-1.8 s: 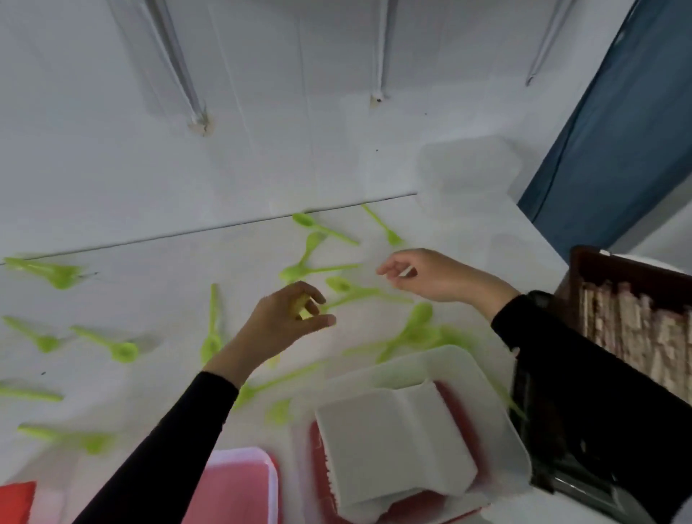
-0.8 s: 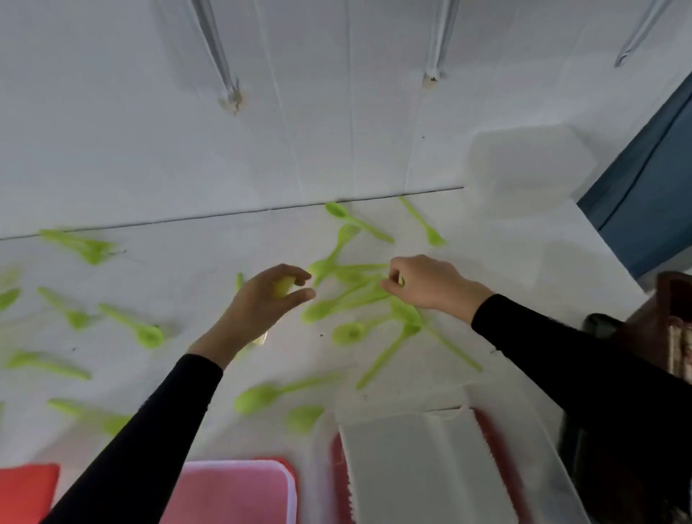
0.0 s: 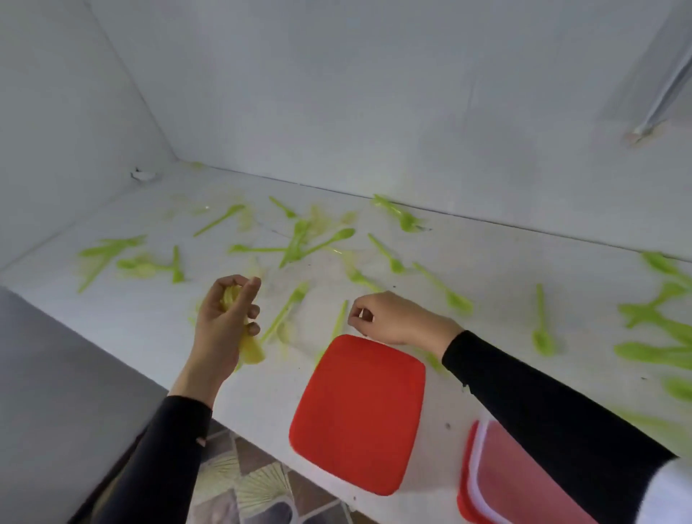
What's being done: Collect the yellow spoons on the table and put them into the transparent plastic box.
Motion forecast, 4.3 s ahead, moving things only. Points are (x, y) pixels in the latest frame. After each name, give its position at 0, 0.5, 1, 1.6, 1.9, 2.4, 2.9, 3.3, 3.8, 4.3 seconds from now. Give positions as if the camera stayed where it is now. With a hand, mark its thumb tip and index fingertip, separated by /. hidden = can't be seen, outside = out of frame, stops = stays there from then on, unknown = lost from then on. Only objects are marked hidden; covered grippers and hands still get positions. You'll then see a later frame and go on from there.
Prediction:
bunch of yellow spoons: (241, 324) (193, 338) (246, 301) (342, 257) (302, 244) (173, 267) (211, 296) (205, 263) (203, 258) (253, 276)
translucent yellow spoon: (285, 337) (285, 337) (301, 337) (377, 291) (359, 289) hidden hidden hidden hidden hidden
left hand: (256, 279)/(248, 284) (221, 303)/(222, 306) (271, 274)/(272, 274) (347, 261)/(352, 250) (315, 226)/(313, 224) (203, 257)/(197, 252) (211, 290)/(230, 296) (214, 266)/(216, 261) (229, 257)/(227, 252) (251, 282)/(267, 275)
right hand: (351, 318)/(352, 322) (286, 323)/(291, 326) (289, 315)/(295, 311) (366, 268)/(364, 265) (349, 259)/(347, 259) (246, 266)/(251, 270) (248, 294)/(242, 288) (247, 282)/(255, 279) (251, 246)/(257, 248) (270, 234)/(274, 241)

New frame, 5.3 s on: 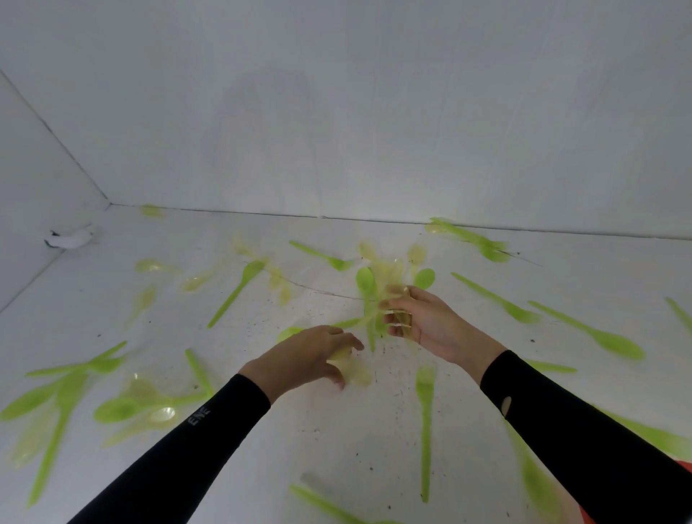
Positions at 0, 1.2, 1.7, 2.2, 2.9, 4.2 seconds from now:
bunch of yellow spoons: (341, 361) (331, 290) (349, 254) (364, 230) (366, 263) (372, 258)
left hand: (347, 384)/(362, 344) (340, 274)/(343, 257) (374, 236)/(355, 238) (375, 213)/(374, 209) (399, 262)/(382, 251) (400, 233)/(392, 239)
right hand: (389, 300)/(382, 296) (428, 246)/(424, 244) (422, 244)/(424, 244) (412, 249)/(411, 251) (427, 233)/(421, 231) (421, 225)/(417, 234)

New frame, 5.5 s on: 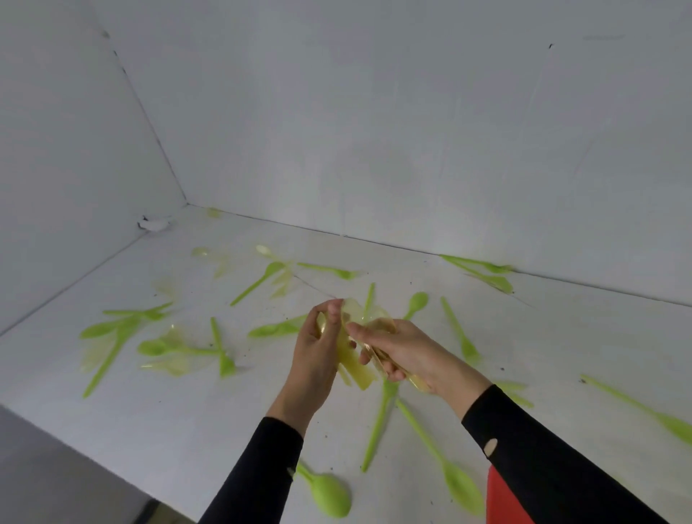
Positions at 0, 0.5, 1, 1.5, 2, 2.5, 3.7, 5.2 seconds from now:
bunch of yellow spoons: (346, 354) (260, 365) (174, 334) (113, 332) (84, 346) (62, 362) (19, 387) (87, 332)
left hand: (341, 297)/(349, 304) (252, 327)/(249, 314) (168, 299)/(172, 292) (91, 294)/(93, 287) (73, 313)/(58, 308) (49, 332)/(63, 333) (7, 363)/outside (118, 305)/(106, 297)
right hand: (346, 322)/(352, 343) (293, 322)/(300, 325) (178, 308)/(187, 301) (119, 309)/(120, 299) (85, 327)/(85, 324) (52, 349)/(68, 334) (108, 344)/(85, 346) (164, 354)/(183, 346)

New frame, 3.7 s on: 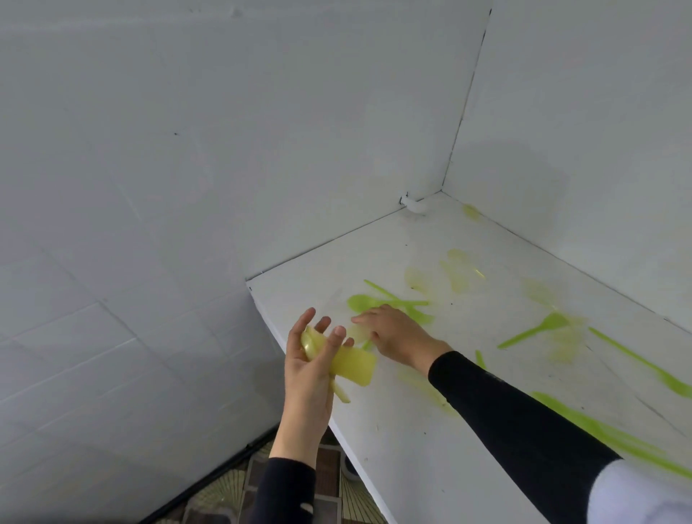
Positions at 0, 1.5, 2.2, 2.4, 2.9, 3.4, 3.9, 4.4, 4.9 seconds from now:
bunch of yellow spoons: (339, 358) (399, 326) (448, 331) (463, 328) (493, 332) (495, 313) (481, 304) (423, 277) (407, 270)
translucent yellow spoon: (540, 293) (540, 293) (540, 293) (540, 293) (540, 293) (540, 293) (540, 293) (527, 282) hidden
translucent yellow spoon: (439, 356) (439, 356) (484, 363) (479, 352) hidden hidden hidden hidden hidden
translucent yellow spoon: (424, 387) (438, 393) hidden hidden hidden hidden hidden hidden hidden
left hand: (343, 332)/(320, 309) (439, 313)/(425, 295) (466, 336)/(468, 323) (504, 322)/(499, 311) (523, 314)/(525, 296) (526, 300)/(520, 281) (501, 285)/(498, 268) (436, 253)/(429, 244) (419, 245)/(413, 239)
right hand: (377, 327)/(353, 315) (456, 387)/(468, 384) (510, 350)/(506, 339) (505, 332)/(503, 323) (523, 303)/(522, 304) (574, 357)/(564, 341) (554, 308)/(562, 308) (533, 287)/(535, 284) (460, 253)/(468, 247)

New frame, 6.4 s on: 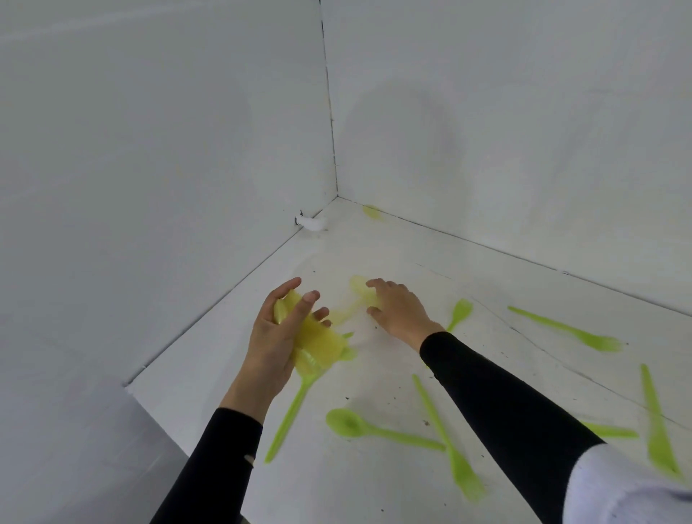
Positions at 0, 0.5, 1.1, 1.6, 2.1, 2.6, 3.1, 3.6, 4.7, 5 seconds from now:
bunch of yellow spoons: (310, 331) (323, 327) (340, 323) (350, 321) (309, 275) (292, 282) (301, 272) (285, 271) outside outside
translucent yellow spoon: (374, 213) (374, 213) (374, 213) (374, 213) (374, 213) (357, 204) (357, 208) hidden hidden hidden
translucent yellow spoon: (367, 292) (393, 276) (394, 279) hidden hidden hidden hidden hidden hidden hidden
left hand: (314, 296)/(305, 281) (332, 303)/(318, 281) (356, 294)/(347, 275) (366, 290)/(365, 270) (310, 246)/(303, 241) (288, 254)/(286, 250) (297, 244)/(292, 241) (288, 242)/(271, 226) (615, 401)/(636, 409) outside
right hand: (372, 304)/(370, 281) (394, 295)/(396, 283) (409, 287)/(390, 289) (359, 297)/(362, 258) (386, 238)/(376, 231) (382, 219)/(373, 206) (371, 222)/(372, 220) (330, 266)/(322, 265) outside/(658, 462) outside

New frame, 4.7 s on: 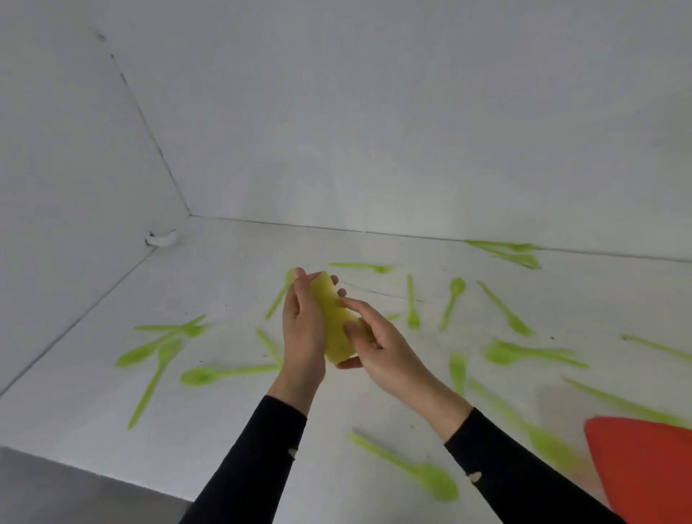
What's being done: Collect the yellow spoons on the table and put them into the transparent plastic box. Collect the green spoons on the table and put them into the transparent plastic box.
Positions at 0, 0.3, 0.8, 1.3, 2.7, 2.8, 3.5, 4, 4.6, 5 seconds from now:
bunch of yellow spoons: (333, 319) outside hidden outside outside outside hidden hidden hidden hidden
red plastic lid: (645, 470) (645, 470) (645, 470) (645, 470) (645, 470) (645, 470) (650, 492) (686, 499) (612, 473) outside
left hand: (295, 269)/(325, 276) (547, 327)/(500, 279) outside outside outside outside outside outside (565, 383)/(557, 417) (688, 447)/(687, 456)
right hand: (350, 321)/(335, 299) (520, 358)/(505, 328) outside outside outside outside outside outside outside outside

